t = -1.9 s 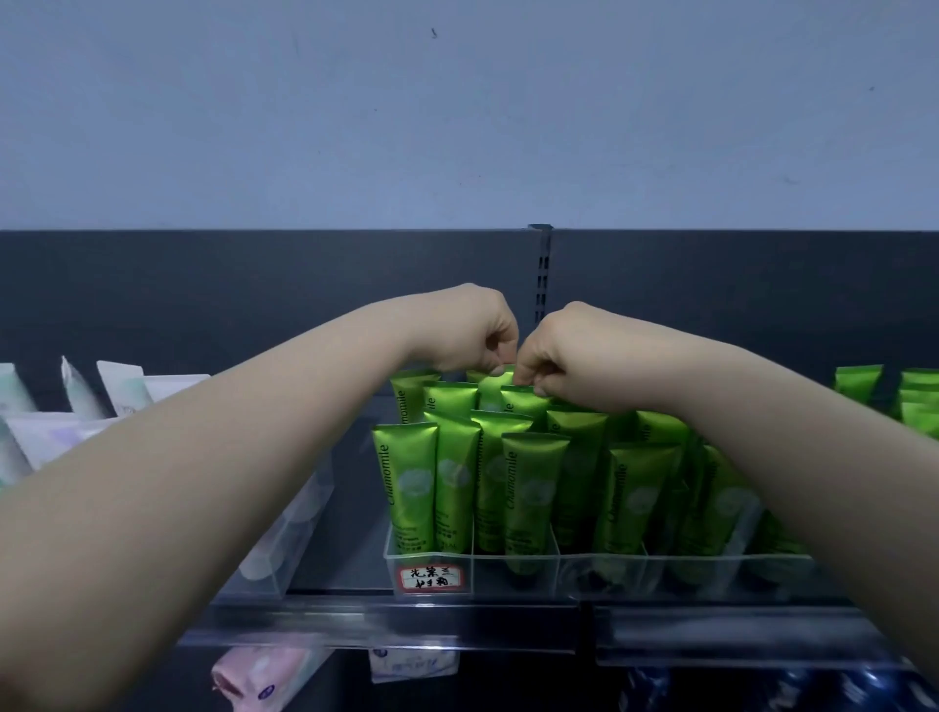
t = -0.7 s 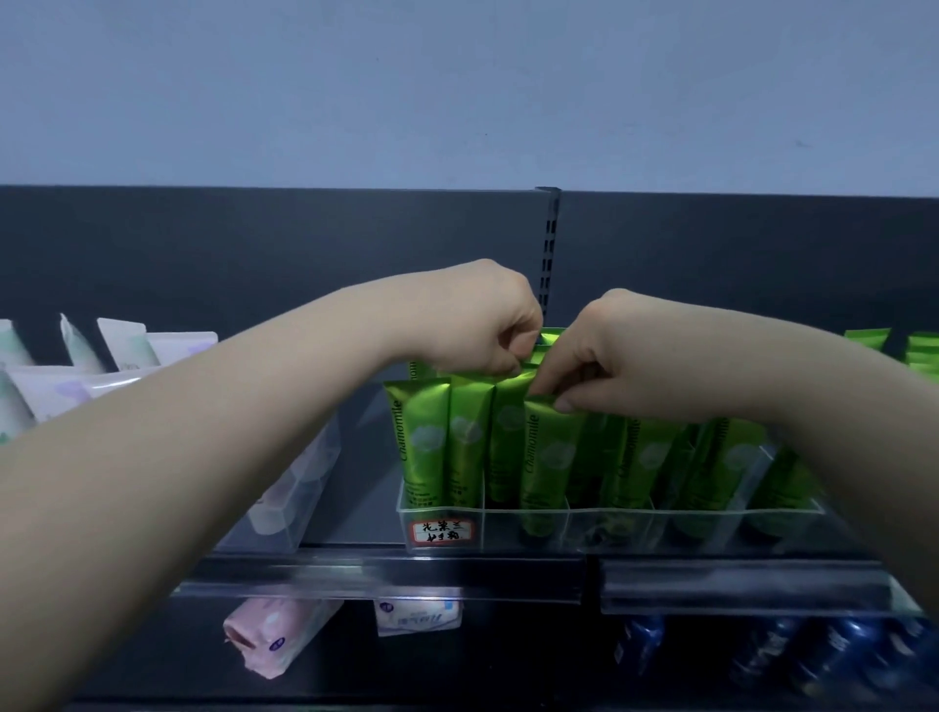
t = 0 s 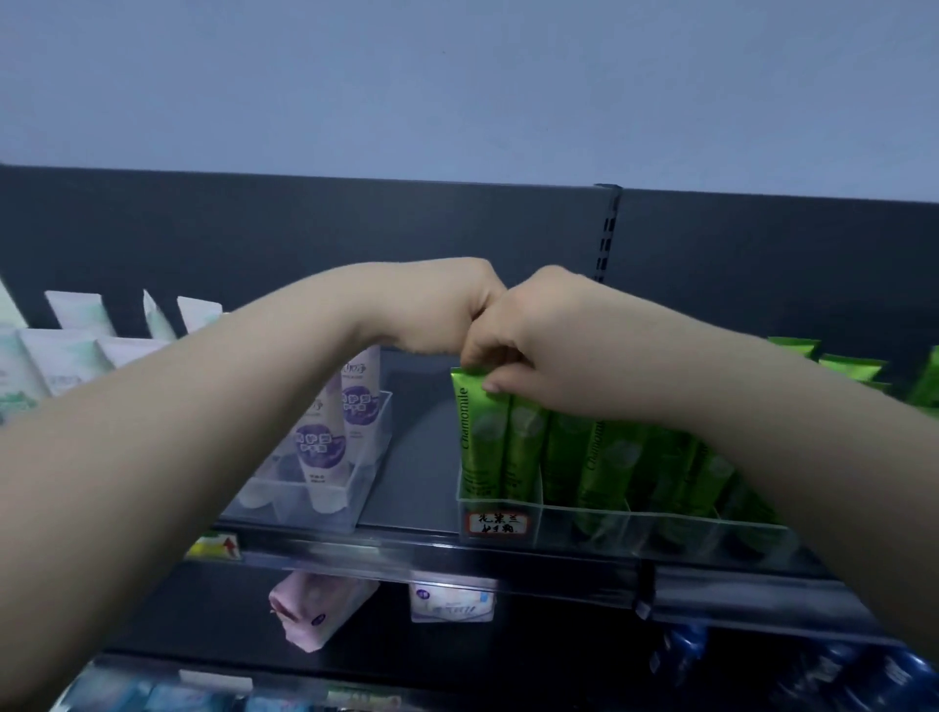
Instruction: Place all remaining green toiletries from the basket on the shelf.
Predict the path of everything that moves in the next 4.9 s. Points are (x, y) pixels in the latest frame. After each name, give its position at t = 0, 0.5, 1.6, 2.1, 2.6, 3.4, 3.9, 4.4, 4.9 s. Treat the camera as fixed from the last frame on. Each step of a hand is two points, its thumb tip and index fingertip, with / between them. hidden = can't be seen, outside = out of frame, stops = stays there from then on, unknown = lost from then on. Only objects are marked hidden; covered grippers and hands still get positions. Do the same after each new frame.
shiny green cream tube: (483, 433) (517, 434) (526, 445) stops
shiny green cream tube: (525, 437) (480, 415) (486, 425) stops
left hand: (467, 352)/(495, 381) (493, 362)/(493, 367) (474, 360)/(468, 364) (482, 319)/(489, 312) (479, 323)/(479, 326) (298, 350)/(314, 340) (137, 293)/(157, 281) (155, 343)/(171, 347) (151, 344)/(170, 348)
right hand: (479, 375)/(460, 371) (500, 364)/(484, 376) (515, 390)/(498, 382) (520, 330)/(505, 321) (523, 336)/(497, 337) (350, 321)/(332, 299) (267, 299)/(255, 278) (263, 315)/(264, 326) (200, 348)/(202, 354)

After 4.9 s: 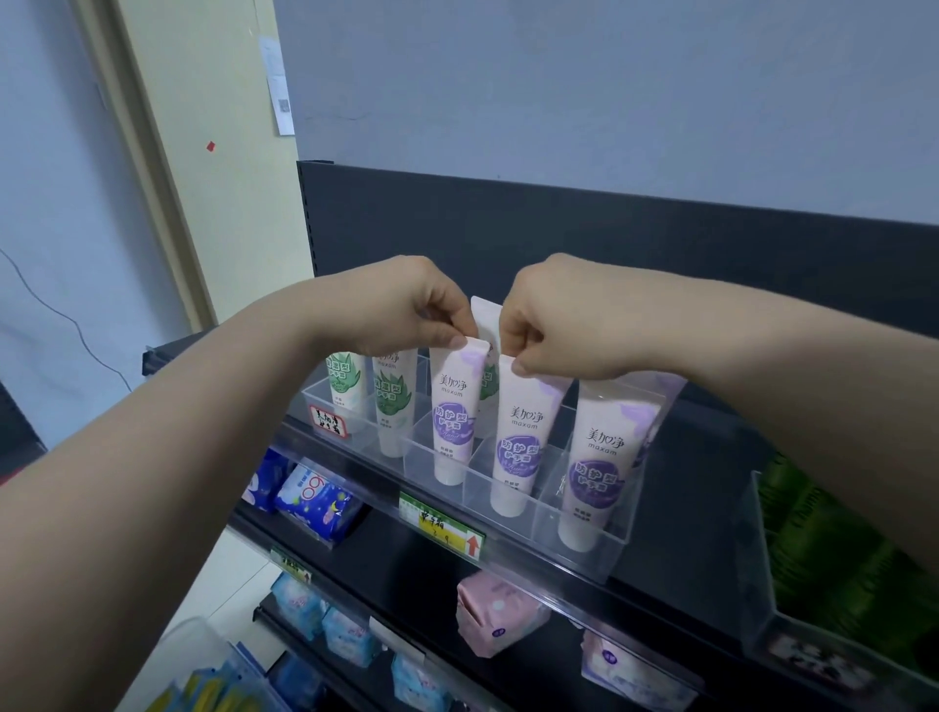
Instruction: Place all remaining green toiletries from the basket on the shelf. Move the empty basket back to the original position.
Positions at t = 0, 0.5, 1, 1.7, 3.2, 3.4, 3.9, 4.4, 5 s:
left hand: (465, 342)/(479, 348) (469, 340)/(484, 335) (441, 291)/(457, 289) (433, 293)/(439, 294) (354, 250)/(374, 245) (392, 187)/(408, 166) (724, 272)/(733, 188) unknown
right hand: (515, 356)/(513, 362) (519, 337)/(524, 351) (500, 297)/(496, 291) (506, 294)/(479, 308) (430, 282)/(422, 267) (434, 205)/(430, 160) (817, 241)/(835, 135) unknown

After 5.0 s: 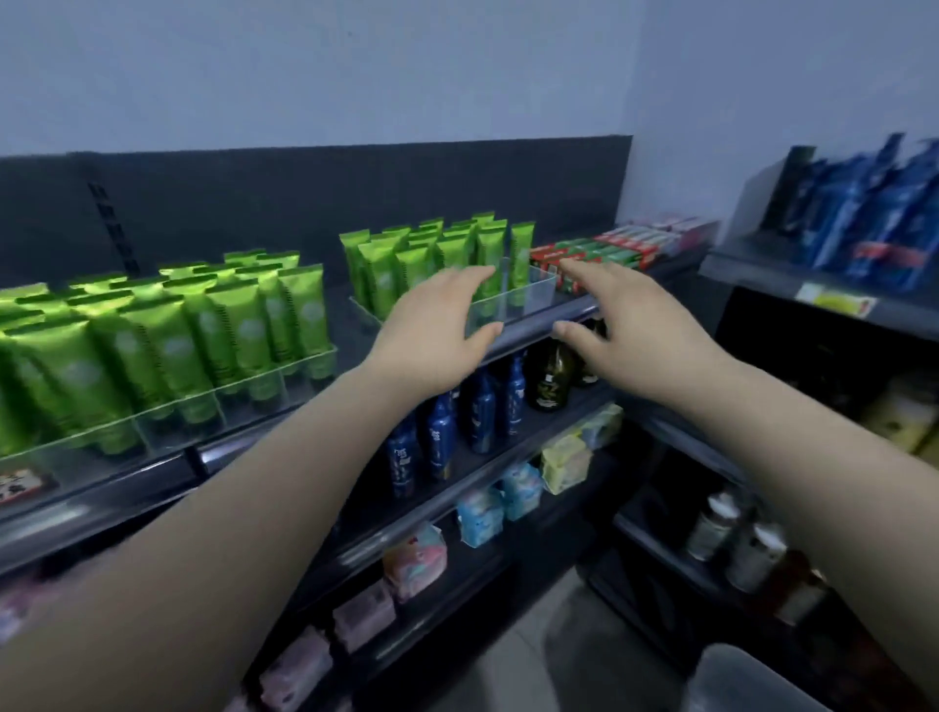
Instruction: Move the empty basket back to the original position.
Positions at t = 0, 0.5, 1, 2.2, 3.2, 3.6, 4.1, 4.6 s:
gray slotted plastic basket: (756, 693) (756, 693) (756, 693) (756, 693) outside outside outside hidden
left hand: (499, 317)/(491, 255) (644, 356)/(648, 305) (756, 460)/(765, 407) outside/(713, 642) (693, 700)/(690, 652) (714, 665)/(705, 615) (769, 590)/(779, 551) outside
right hand: (553, 323)/(561, 257) (717, 371)/(754, 317) (872, 520)/(925, 472) outside outside outside outside unknown

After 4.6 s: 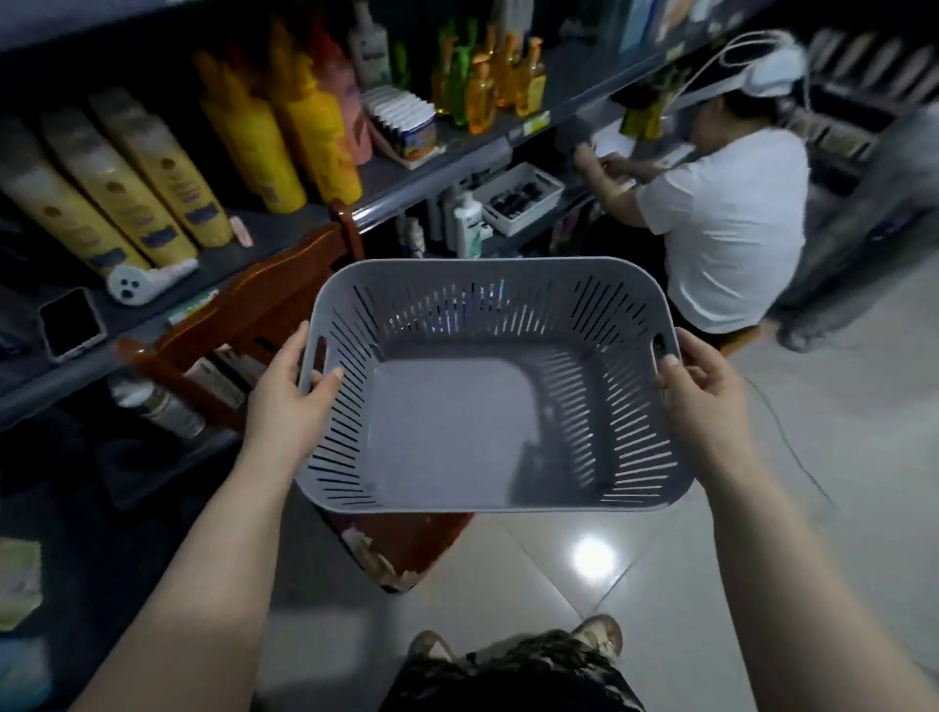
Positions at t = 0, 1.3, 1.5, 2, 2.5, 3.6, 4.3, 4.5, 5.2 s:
gray slotted plastic basket: (493, 389) outside outside outside outside outside outside outside outside
left hand: (339, 367)/(303, 313) (924, 233)/(928, 205) outside outside outside outside outside outside outside
right hand: (665, 355)/(663, 321) outside outside outside outside outside outside outside outside

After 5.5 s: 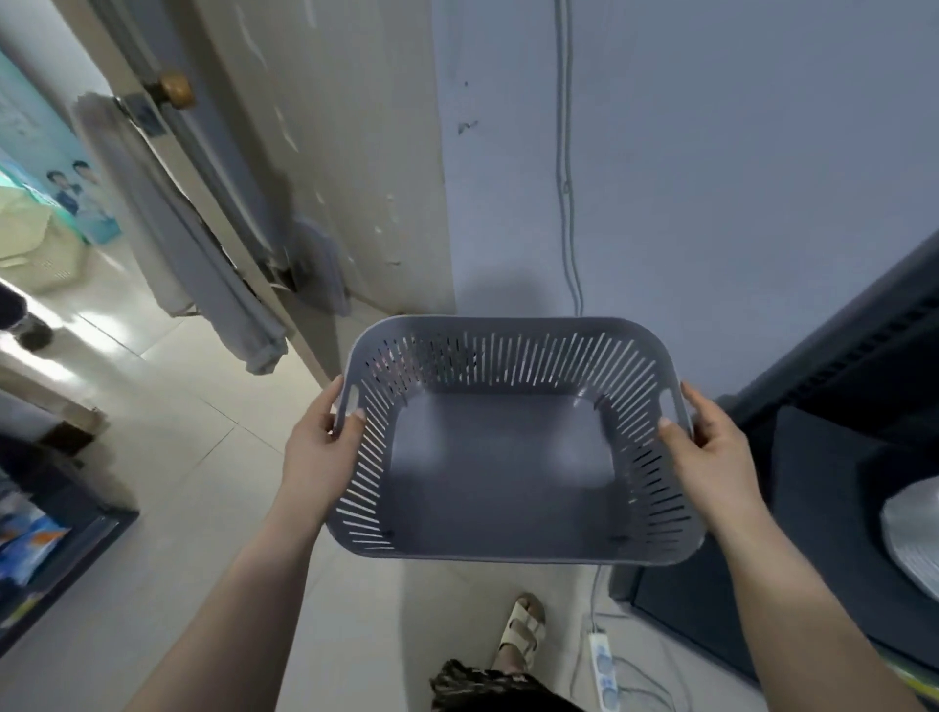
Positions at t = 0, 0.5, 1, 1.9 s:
gray slotted plastic basket: (515, 442) (511, 389) (509, 377) (542, 385)
left hand: (357, 409)/(351, 372) (396, 361)/(388, 336) (429, 342)/(432, 327) (481, 363)/(468, 335)
right hand: (657, 417)/(677, 380) (625, 383)/(646, 359) (595, 390)/(619, 387) (598, 415)/(645, 402)

